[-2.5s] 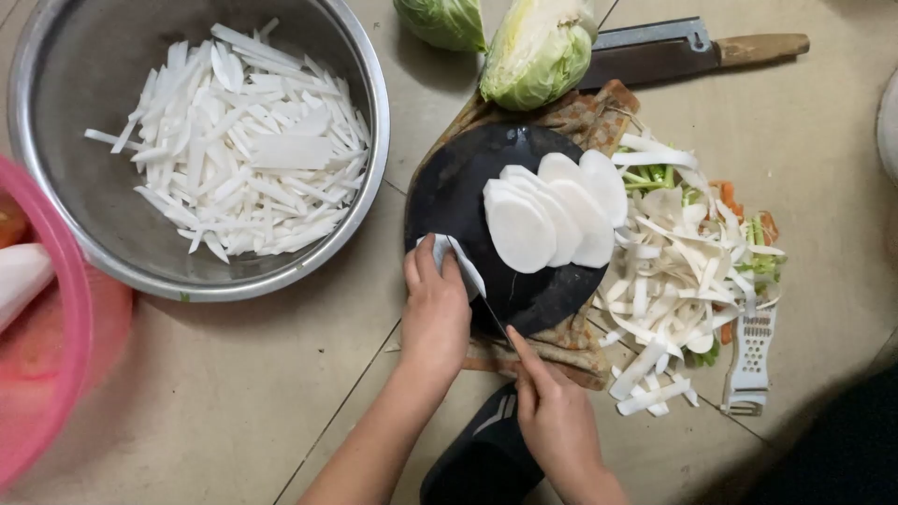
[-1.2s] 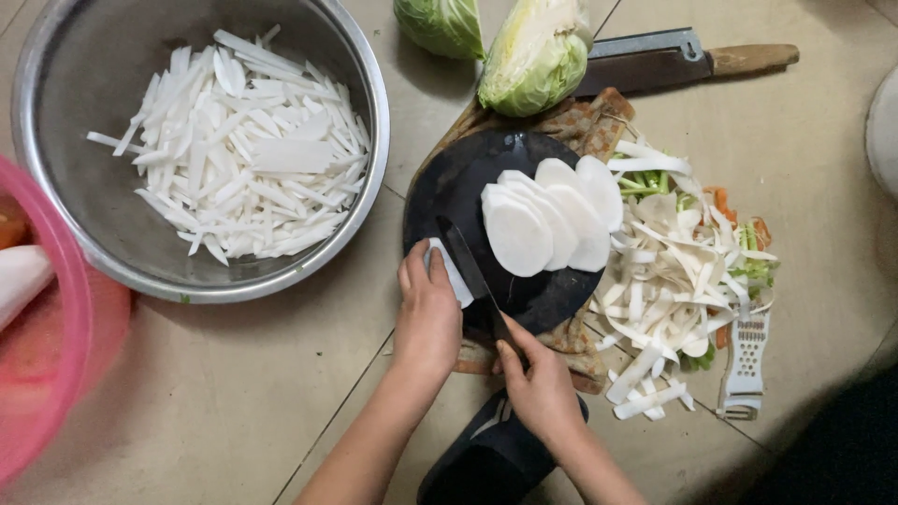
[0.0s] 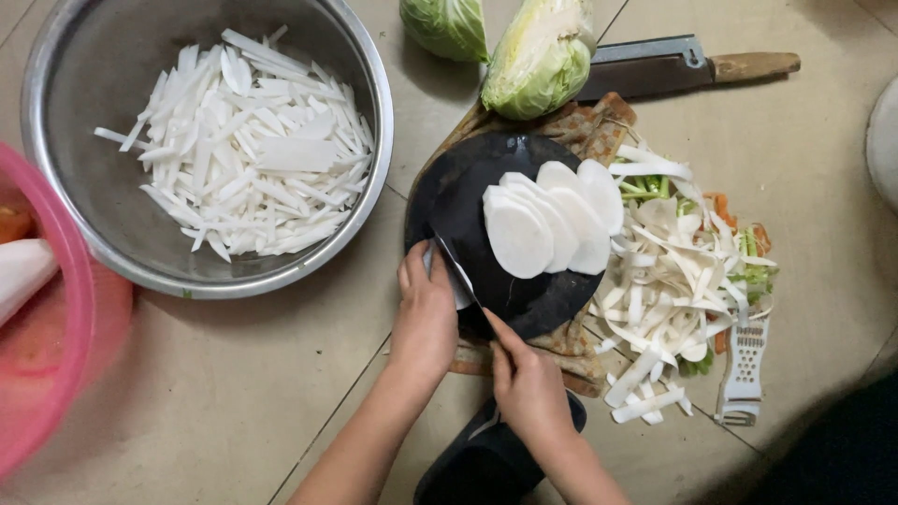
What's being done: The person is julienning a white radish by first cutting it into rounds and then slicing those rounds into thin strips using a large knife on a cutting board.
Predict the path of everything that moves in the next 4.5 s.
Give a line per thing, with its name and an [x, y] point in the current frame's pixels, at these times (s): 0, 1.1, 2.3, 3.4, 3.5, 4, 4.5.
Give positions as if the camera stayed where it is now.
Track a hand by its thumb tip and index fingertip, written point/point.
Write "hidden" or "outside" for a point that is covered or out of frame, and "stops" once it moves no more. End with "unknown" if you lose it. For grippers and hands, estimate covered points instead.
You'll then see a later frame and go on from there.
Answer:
large kitchen knife with dark blade: [480, 304] [495, 309] [491, 305] [489, 309] [480, 300] [502, 316] [494, 324]
right hand: [501, 354]/[488, 314] [517, 367]/[508, 327] [518, 357]/[500, 313] [513, 360]/[498, 320] [503, 346]/[488, 308] [524, 373]/[510, 331] [518, 376]/[503, 335]

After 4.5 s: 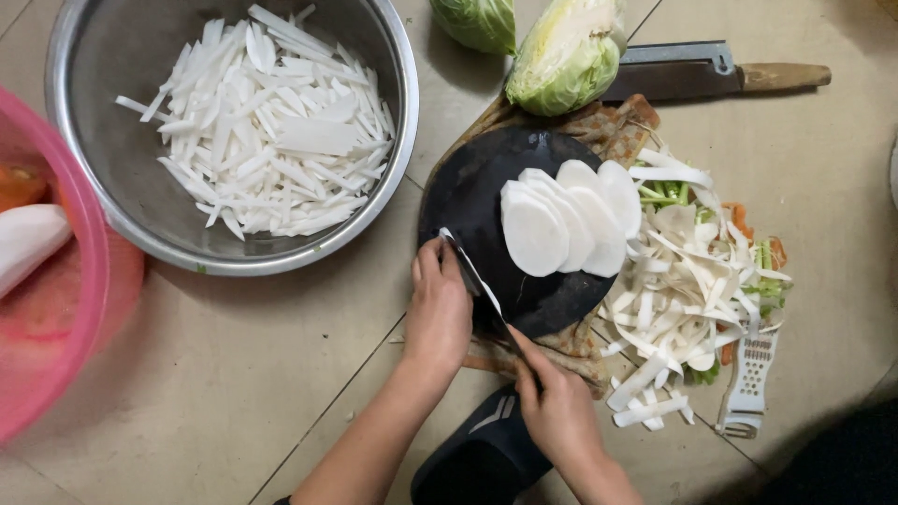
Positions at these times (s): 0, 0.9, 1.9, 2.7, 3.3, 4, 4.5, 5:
large kitchen knife with dark blade: [502, 320] [511, 314] [501, 317] [488, 296] [486, 316] [524, 294] [542, 285] [528, 268]
white radish slices: [462, 267] [464, 261] [469, 264] [469, 267] [472, 268] [521, 253] [541, 244] [509, 212]
left hand: [454, 294]/[443, 245] [467, 300]/[455, 265] [457, 275]/[455, 274] [457, 276]/[454, 275] [452, 276]/[451, 273] [469, 274]/[459, 271] [471, 276]/[464, 271] [400, 224]/[367, 195]
right hand: [523, 374]/[511, 332] [525, 367]/[518, 330] [514, 375]/[507, 334] [499, 344]/[493, 309] [499, 367]/[492, 325] [533, 351]/[533, 311] [545, 349]/[548, 309] [524, 339]/[523, 287]

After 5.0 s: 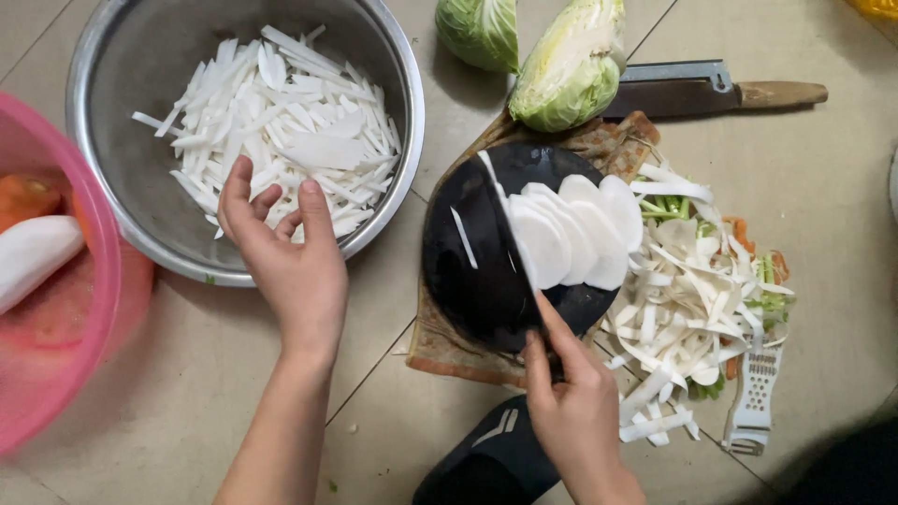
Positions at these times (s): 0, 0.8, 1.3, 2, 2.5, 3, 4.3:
large kitchen knife with dark blade: [528, 275] [407, 282] [570, 309] [617, 298] [639, 294] [632, 296] [518, 318]
white radish slices: [509, 222] [269, 193] [285, 175] stops
white radish slices: [540, 245] [540, 245] [540, 245] [540, 245] [539, 239] [535, 251] [473, 268]
left hand: [403, 232]/[372, 205] [310, 182]/[200, 151] [479, 254]/[456, 252] [382, 200]/[359, 173] [549, 260]/[504, 201] [537, 259]/[511, 224] [485, 303]/[472, 248]
right hand: [524, 345]/[523, 294] [437, 336]/[420, 293] [572, 392]/[586, 350] [602, 377]/[627, 342] [619, 372]/[644, 340] [614, 376]/[638, 343] [544, 377]/[534, 334]

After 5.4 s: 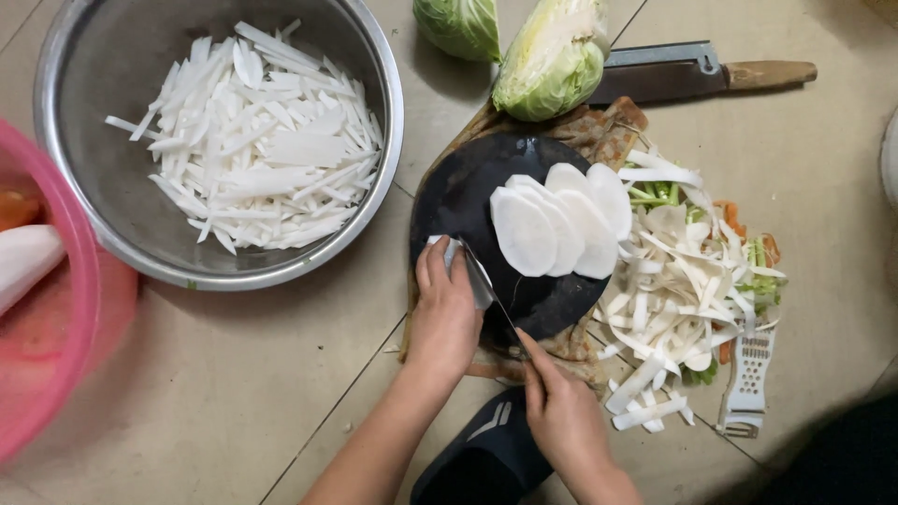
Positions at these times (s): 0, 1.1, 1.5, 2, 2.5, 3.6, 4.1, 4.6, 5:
large kitchen knife with dark blade: [507, 317] [499, 318] [490, 298] [498, 323] [486, 311] [485, 317] [482, 311] [509, 328] [491, 333]
left hand: [467, 301]/[458, 252] [457, 304]/[454, 251] [461, 314]/[444, 257] [453, 310]/[444, 255] [450, 307]/[445, 252] [457, 307]/[444, 249] [456, 310]/[438, 255] [458, 319]/[438, 260] [453, 313]/[435, 256]
right hand: [530, 376]/[523, 334] [519, 375]/[510, 333] [513, 353]/[506, 320] [523, 388]/[512, 345] [504, 362]/[496, 326] [504, 372]/[494, 333] [500, 364]/[491, 326] [526, 383]/[519, 348] [509, 390]/[504, 352]

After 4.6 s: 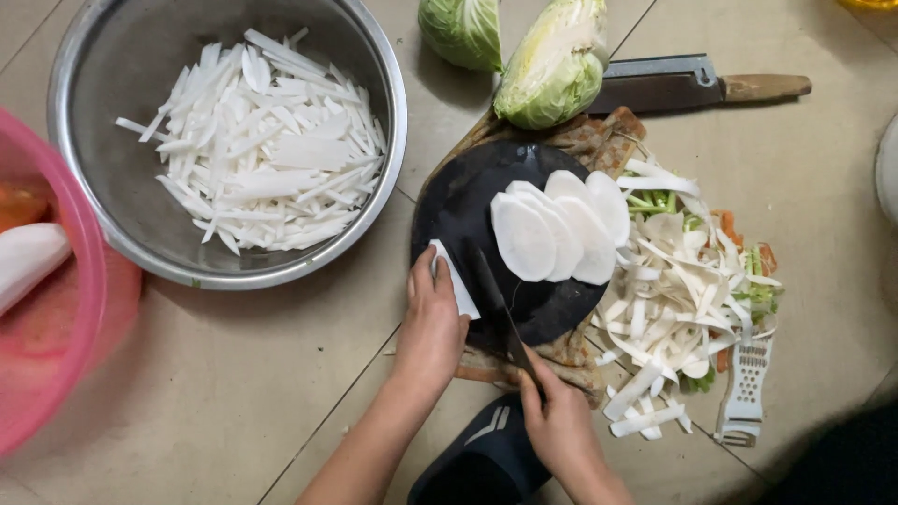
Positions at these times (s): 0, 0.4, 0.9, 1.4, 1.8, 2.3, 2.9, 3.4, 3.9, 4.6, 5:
large kitchen knife with dark blade: [509, 330] [491, 334] [477, 311] [490, 329] [484, 308] [512, 333] [499, 335] [485, 319] [501, 335] [493, 317] [495, 338]
right hand: [526, 384]/[519, 350] [509, 391]/[504, 354] [497, 365]/[485, 327] [511, 384]/[499, 349] [507, 359]/[497, 324] [526, 379]/[541, 381] [514, 381]/[530, 376] [495, 357]/[517, 362] [514, 377]/[535, 379] [504, 360]/[521, 368] [508, 381]/[528, 383]

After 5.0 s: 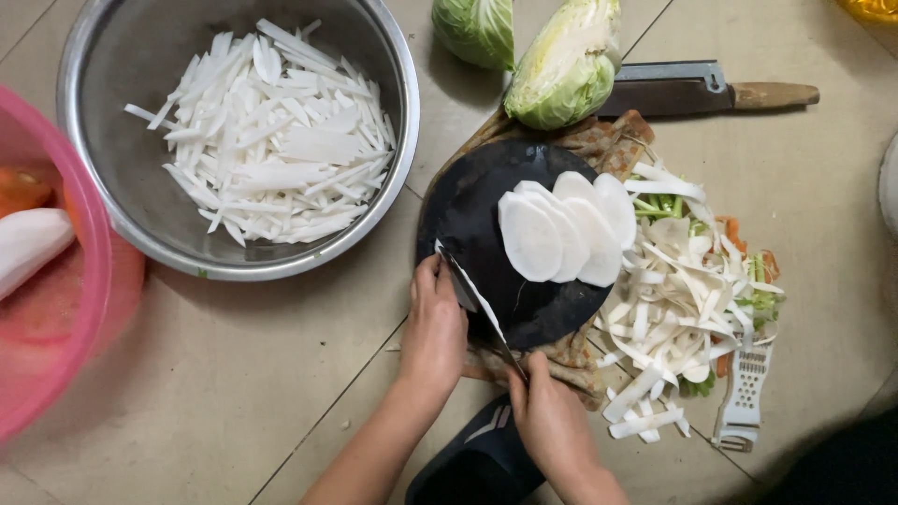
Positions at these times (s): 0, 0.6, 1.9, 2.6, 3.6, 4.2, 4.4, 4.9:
large kitchen knife with dark blade: [500, 337] [492, 327] [498, 317] [504, 341] [529, 317] [377, 259] [364, 261] [431, 284]
white radish slices: [462, 281] [464, 285] [469, 286] [480, 298] [509, 274] [325, 207] [310, 215] [286, 180]
left hand: [453, 308]/[443, 262] [454, 298]/[445, 263] [459, 297]/[457, 301] [459, 297]/[457, 301] [462, 294]/[451, 298] [373, 244]/[259, 156] [364, 247]/[245, 148] [259, 137]/[151, 115]
right hand: [512, 380]/[531, 383] [502, 367]/[523, 372] [512, 365]/[528, 375] [519, 389]/[537, 396] [538, 375]/[554, 355] [394, 301]/[405, 268] [387, 307]/[396, 279] [466, 358]/[476, 328]

